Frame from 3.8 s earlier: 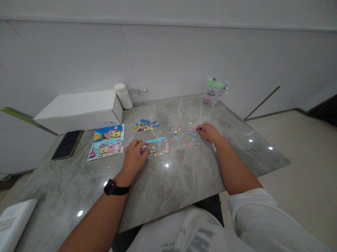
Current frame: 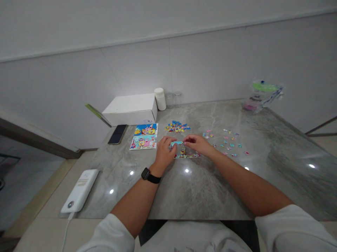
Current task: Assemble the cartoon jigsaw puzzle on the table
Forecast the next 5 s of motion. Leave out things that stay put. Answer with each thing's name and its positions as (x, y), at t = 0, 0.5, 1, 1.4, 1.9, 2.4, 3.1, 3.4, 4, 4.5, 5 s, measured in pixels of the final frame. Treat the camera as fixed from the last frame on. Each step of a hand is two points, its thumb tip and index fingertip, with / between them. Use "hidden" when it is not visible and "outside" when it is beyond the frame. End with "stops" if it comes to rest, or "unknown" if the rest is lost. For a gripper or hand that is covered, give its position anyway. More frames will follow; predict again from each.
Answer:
small pink and dark puzzle piece: (184, 141) (183, 143) (180, 143) (182, 143) (180, 146) (178, 146) (178, 147) (179, 147) stops

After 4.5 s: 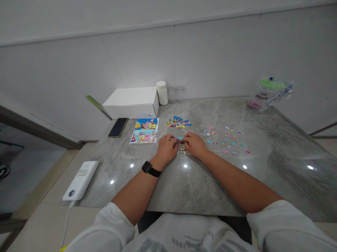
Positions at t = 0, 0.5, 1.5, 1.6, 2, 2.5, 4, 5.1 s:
small light blue puzzle piece: (205, 131) (205, 131) (205, 131) (205, 131) (205, 131) (206, 131) (183, 138) (178, 138)
left hand: (177, 145)/(179, 141) (174, 144)/(179, 139) (170, 141)/(175, 137) (170, 140)/(175, 137) (171, 140)/(175, 136) (171, 140)/(174, 134) (179, 141)/(180, 143) (172, 139)/(172, 138)
right hand: (186, 142)/(181, 143) (186, 142)/(181, 142) (187, 140)/(181, 139) (190, 136)/(183, 135) (212, 119)/(210, 118) (206, 132)/(206, 130) (183, 140)/(183, 139) (180, 139)/(179, 138)

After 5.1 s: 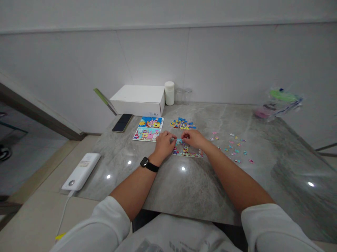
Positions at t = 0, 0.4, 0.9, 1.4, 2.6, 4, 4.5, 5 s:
right hand: (184, 140)/(182, 140) (182, 142)/(180, 141) (182, 141)/(180, 141) (182, 142)/(181, 141) (229, 124)/(230, 125) (255, 143)/(249, 139) (248, 145)/(244, 143) (247, 148)/(245, 147)

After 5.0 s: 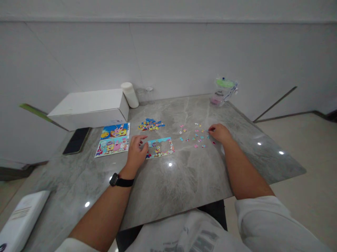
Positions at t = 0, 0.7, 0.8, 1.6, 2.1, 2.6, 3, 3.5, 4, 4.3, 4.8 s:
small multicolored puzzle piece: (209, 130) (210, 130) (208, 125) (157, 139) (155, 142) (158, 142) stops
left hand: (146, 143)/(147, 138) (148, 144)/(150, 138) (149, 144)/(150, 138) (153, 145)/(154, 143) (154, 145)/(154, 145) (155, 149)/(153, 143) (158, 151)/(155, 144) stops
right hand: (209, 132)/(209, 132) (212, 132)/(210, 131) (209, 128)/(207, 127) (156, 139)/(159, 137) (157, 143)/(157, 142) (160, 143)/(158, 142) (159, 144)/(158, 144) (161, 143)/(157, 143) stops

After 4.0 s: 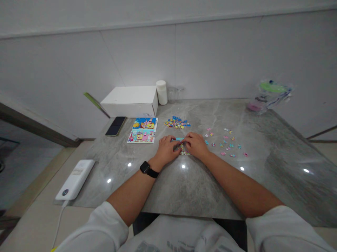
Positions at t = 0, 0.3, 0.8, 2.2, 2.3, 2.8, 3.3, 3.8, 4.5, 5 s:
left hand: (180, 149)/(181, 144) (180, 149)/(181, 143) (180, 149)/(181, 143) (172, 142)/(174, 138) (172, 142)/(174, 138) (165, 139)/(168, 133) (170, 146)/(169, 136) (172, 153)/(173, 141) (172, 152)/(173, 142) (169, 145)/(170, 141)
right hand: (187, 143)/(181, 142) (186, 143)/(181, 142) (186, 143)/(181, 143) (185, 144)/(181, 145) (185, 144)/(181, 145) (198, 132)/(191, 129) (199, 148)/(194, 142) (197, 151)/(192, 143) (196, 152)/(191, 145) (239, 127)/(230, 125)

